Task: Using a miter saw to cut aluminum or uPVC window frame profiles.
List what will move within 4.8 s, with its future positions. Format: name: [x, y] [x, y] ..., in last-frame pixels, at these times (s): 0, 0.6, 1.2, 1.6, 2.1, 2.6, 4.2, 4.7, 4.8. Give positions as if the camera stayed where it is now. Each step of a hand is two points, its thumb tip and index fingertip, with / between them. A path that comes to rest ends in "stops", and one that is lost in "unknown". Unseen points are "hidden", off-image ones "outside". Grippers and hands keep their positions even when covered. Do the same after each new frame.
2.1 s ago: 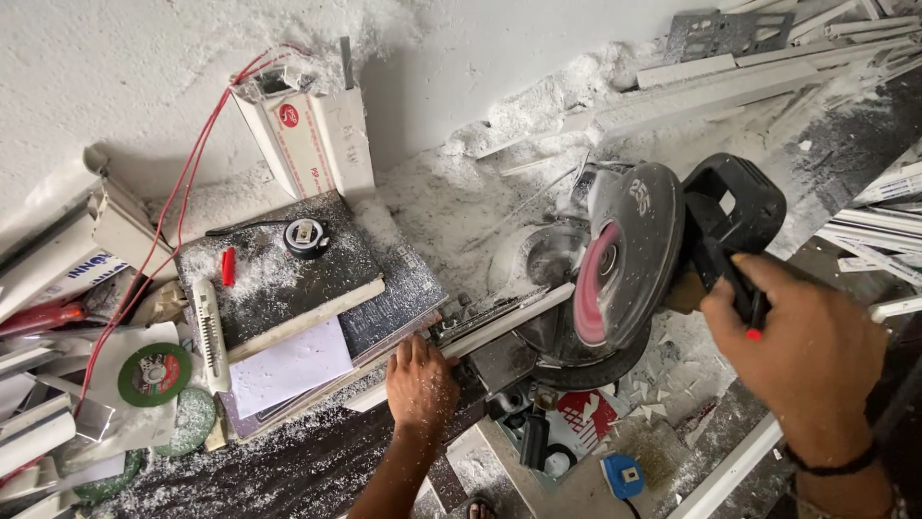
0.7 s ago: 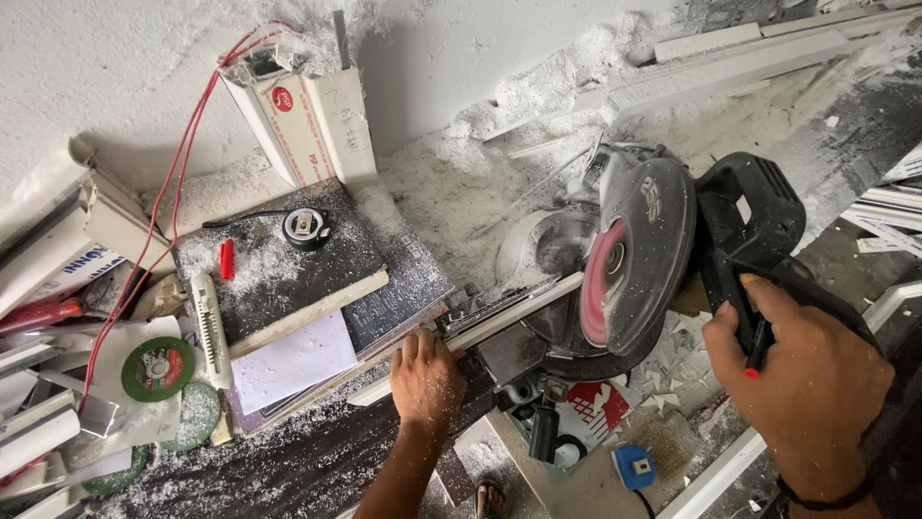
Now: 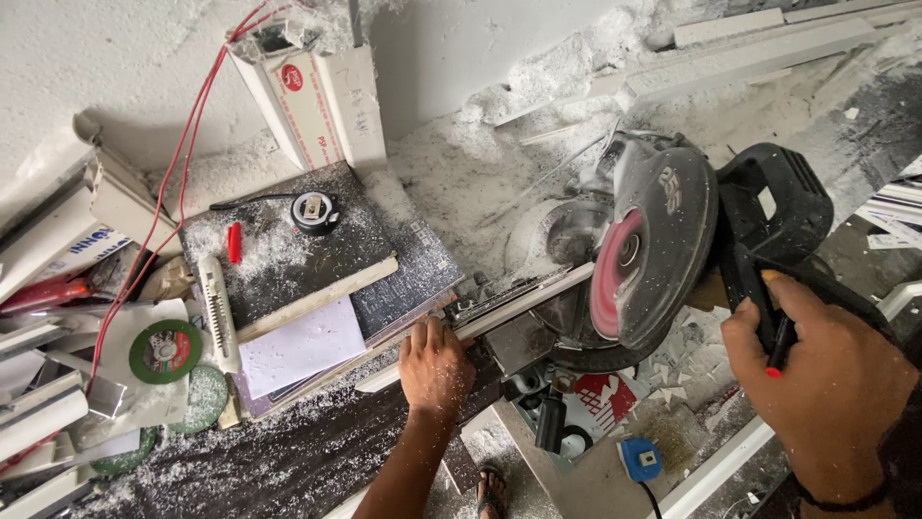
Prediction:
black miter saw with pink disc: [694, 242] [695, 242] [694, 245] [692, 249] [692, 252] [688, 256] outside [882, 259] [874, 258]
black marker with red end: [781, 347] [779, 346] [770, 354] [761, 365] [753, 377] [740, 388] outside outside outside
short white uPVC strip: [478, 326] [477, 323] [477, 325] [478, 325] [482, 325] [482, 325] [533, 428] [549, 433] [552, 434]
left hand: [455, 349]/[443, 338] [454, 354]/[443, 343] [462, 344]/[446, 341] [461, 345]/[445, 338] [466, 345]/[447, 337] [470, 343]/[446, 333] [534, 509]/[527, 486] unknown
right hand: [746, 305]/[774, 278] [746, 303]/[776, 281] [741, 311]/[772, 284] [734, 315]/[761, 289] [730, 327]/[757, 300] [716, 337]/[745, 318] outside [547, 196]/[573, 184] [338, 268]/[389, 224]

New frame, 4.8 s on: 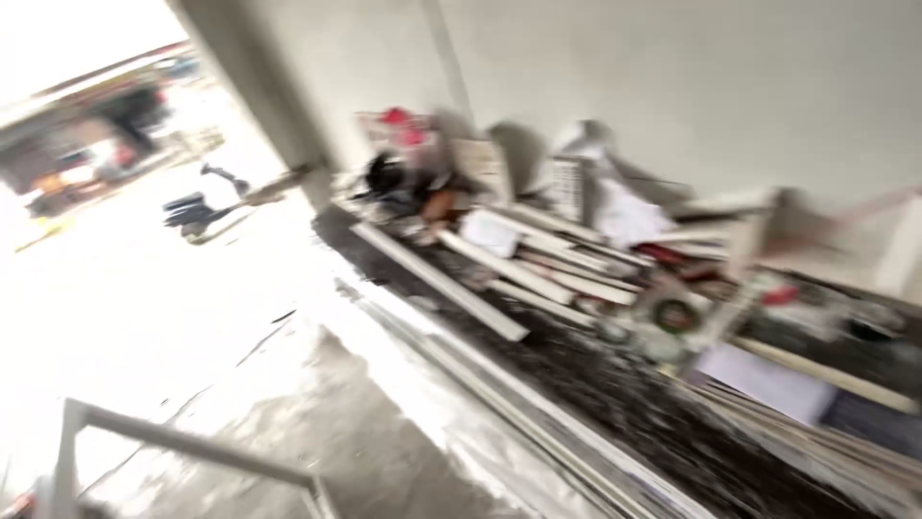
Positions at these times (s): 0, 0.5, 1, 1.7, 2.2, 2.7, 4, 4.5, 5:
right hand: [736, 214]/[764, 225] outside outside outside outside outside outside outside outside

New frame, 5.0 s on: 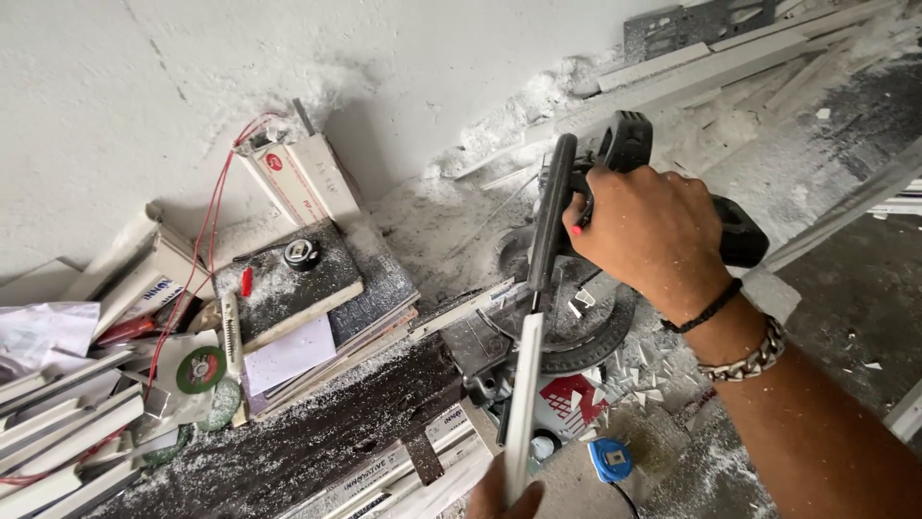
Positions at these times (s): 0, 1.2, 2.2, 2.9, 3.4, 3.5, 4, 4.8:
black miter saw with pink disc: [591, 213] [579, 214] [578, 213] [609, 231] [609, 231] [609, 231] [583, 223] [559, 218]
black marker with red end: [583, 218] [579, 217] [586, 199] [600, 381] [599, 297] [599, 282] [599, 220] [623, 200]
short white uPVC strip: hidden [536, 419] [538, 409] [508, 498] [398, 368] [407, 375] [483, 418] [495, 408]
right hand: [575, 203]/[608, 212] [571, 203]/[601, 209] [577, 189]/[603, 193] [549, 327]/[546, 278] [460, 484]/[447, 426] [468, 489]/[455, 434] [579, 211]/[620, 239] [586, 188]/[617, 177]

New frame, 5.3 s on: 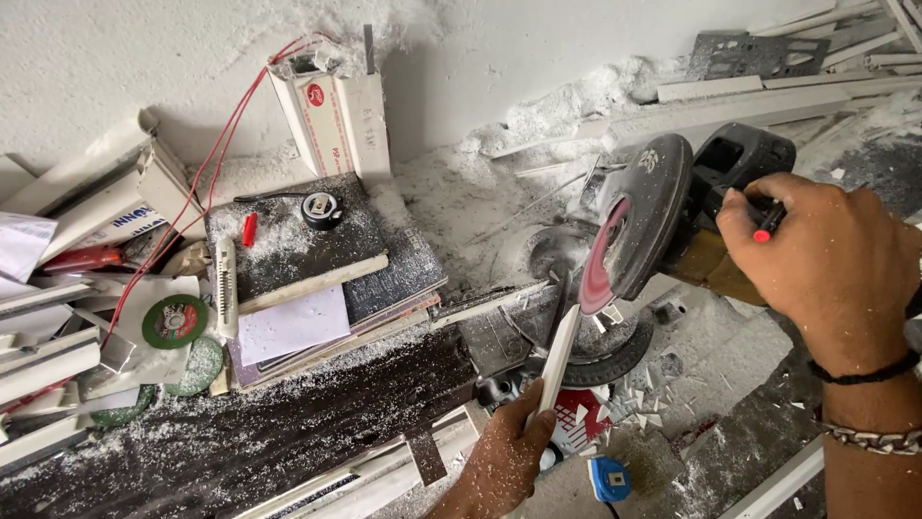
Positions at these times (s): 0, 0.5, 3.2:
black miter saw with pink disc: [681, 223] [679, 219] [750, 238]
black marker with red end: [769, 222] [753, 224] [747, 465]
right hand: [735, 200]/[764, 202] [727, 202]/[755, 203] [712, 436]/[713, 423]

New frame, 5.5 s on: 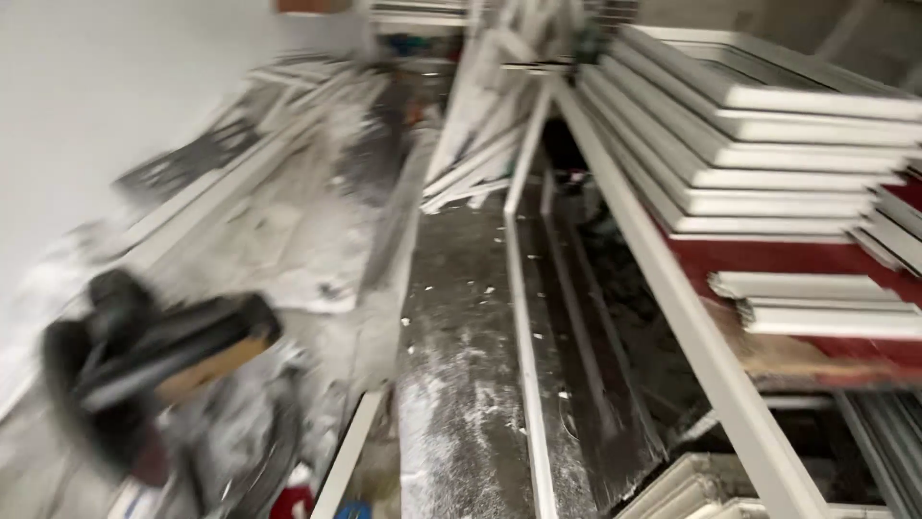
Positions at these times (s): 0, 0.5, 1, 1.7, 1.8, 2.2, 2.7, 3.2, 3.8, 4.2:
black miter saw with pink disc: [137, 372] [137, 372] [137, 372] [137, 372] [137, 372] [137, 372] [137, 372] [137, 372] [137, 372] [167, 371]
black marker with red end: hidden hidden outside [306, 397] [317, 407] [354, 413] [420, 391] [454, 370] [230, 394] [224, 349]

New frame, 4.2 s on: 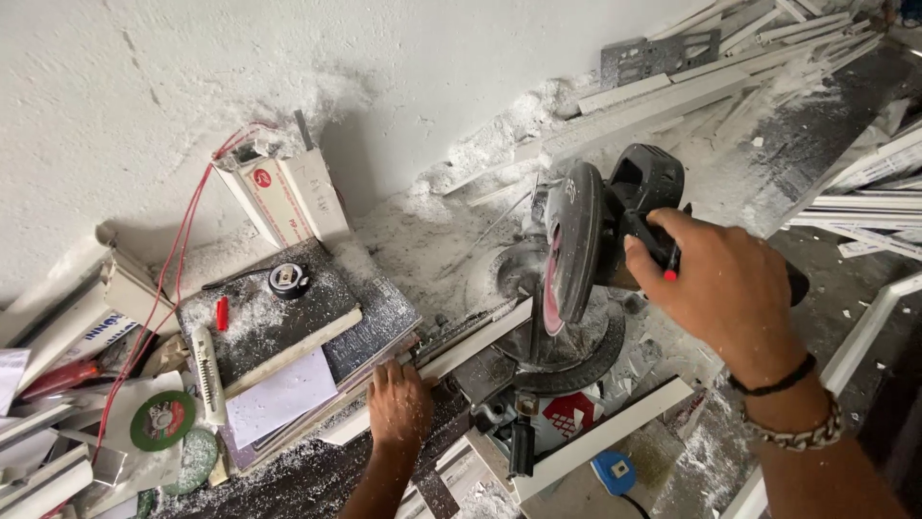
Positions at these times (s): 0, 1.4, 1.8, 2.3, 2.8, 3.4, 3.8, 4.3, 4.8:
black miter saw with pink disc: [619, 245] [583, 252] [577, 251] [577, 252] [577, 251] [575, 246] [577, 247] stops
black marker with red end: [674, 259] [653, 282] [644, 300] [645, 306] [647, 297] [643, 300] [644, 303] [644, 310] [644, 319]
short white uPVC strip: [431, 371] [441, 362] stops
left hand: [430, 382]/[404, 374] [438, 370]/[417, 338] [428, 376]/[423, 334] stops
right hand: [631, 242]/[655, 221] [620, 264]/[639, 241] [610, 277]/[628, 257] [615, 283]/[632, 261] [616, 275]/[635, 256] [613, 277]/[630, 254] [616, 281]/[632, 257] [617, 283]/[633, 260] [617, 289]/[636, 265]

